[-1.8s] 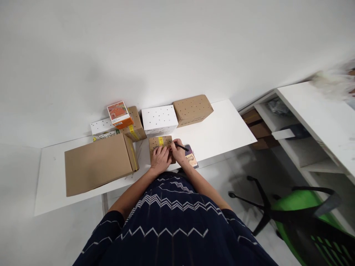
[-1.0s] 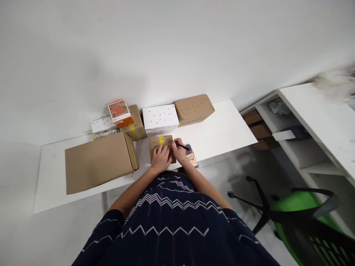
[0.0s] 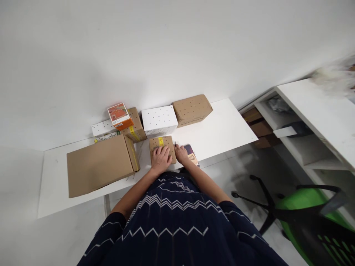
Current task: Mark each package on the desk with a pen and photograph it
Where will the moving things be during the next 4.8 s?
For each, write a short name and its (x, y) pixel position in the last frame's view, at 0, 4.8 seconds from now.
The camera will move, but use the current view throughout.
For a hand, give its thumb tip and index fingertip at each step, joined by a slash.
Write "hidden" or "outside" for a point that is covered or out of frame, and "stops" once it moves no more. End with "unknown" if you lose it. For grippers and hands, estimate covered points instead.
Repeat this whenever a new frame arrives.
smartphone with patterned case: (191, 156) (176, 146)
right hand: (176, 152)/(172, 146) (182, 141)/(168, 141)

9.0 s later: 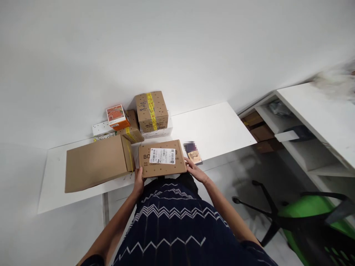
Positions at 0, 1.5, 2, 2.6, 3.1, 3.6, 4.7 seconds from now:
black pen: hidden (187, 142) (191, 149) (192, 150) (192, 148) (208, 143) (186, 146)
long cardboard box with wide yellow tape and shipping label: (162, 158) (164, 154) stops
left hand: (141, 166)/(144, 168) (148, 163)/(146, 162) (153, 169)/(149, 162) (152, 155)/(148, 151) (154, 154)/(143, 148) (179, 164)/(175, 151) (178, 164)/(174, 151)
right hand: (185, 166)/(180, 159) (185, 142)/(184, 146) (189, 145)/(191, 152) (185, 149)/(185, 148) (189, 147)/(187, 148) (209, 137)/(197, 138) (178, 142)/(176, 144)

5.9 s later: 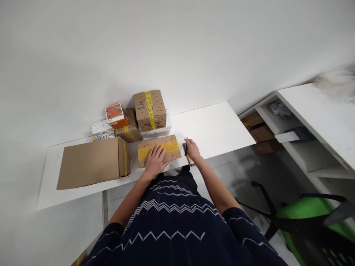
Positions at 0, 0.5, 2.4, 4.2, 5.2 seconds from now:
smartphone with patterned case: (192, 157) hidden (163, 161) (170, 151) (191, 151)

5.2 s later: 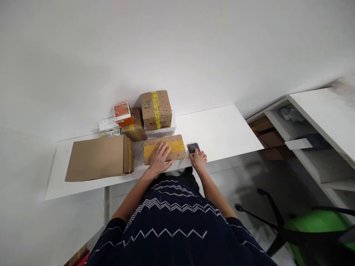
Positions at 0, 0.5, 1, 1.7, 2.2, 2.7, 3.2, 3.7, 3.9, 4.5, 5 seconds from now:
small cardboard box with narrow yellow tape: (156, 110) (156, 110) (156, 110) (156, 110) (155, 108) (166, 148) (163, 149) (160, 148) (159, 149) (163, 149) (163, 149)
long cardboard box with wide yellow tape and shipping label: (164, 149) (165, 149) (214, 130) (195, 116) stops
left hand: (172, 160)/(171, 148) (150, 158)/(144, 153) (195, 136)/(189, 127) (169, 123)/(158, 114) (166, 115)/(157, 107) (148, 141)/(152, 141) (155, 151)/(151, 142) (169, 162)/(159, 146) (167, 161)/(159, 146) (151, 156)/(151, 152) (161, 159)/(163, 155)
right hand: (191, 154)/(196, 149) (181, 149)/(181, 144) (234, 135)/(231, 132) (212, 124)/(213, 125) (189, 138)/(189, 140) unknown

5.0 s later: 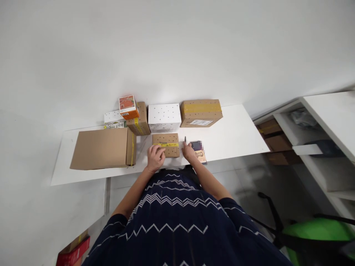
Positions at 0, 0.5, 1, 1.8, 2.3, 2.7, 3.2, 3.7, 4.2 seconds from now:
black pen: (186, 143) (193, 141) (201, 137) (180, 139) (178, 140) (177, 139) (177, 139) (188, 141) (182, 146)
left hand: (163, 154)/(165, 150) (173, 159)/(172, 145) (172, 156)/(171, 143) stops
right hand: (183, 148)/(183, 142) (189, 144)/(187, 141) (201, 129)/(196, 132) (171, 135)/(170, 136) (170, 136)/(169, 137) (169, 135)/(169, 137) (170, 135)/(169, 137) (186, 138)/(184, 134) (185, 145)/(183, 137)

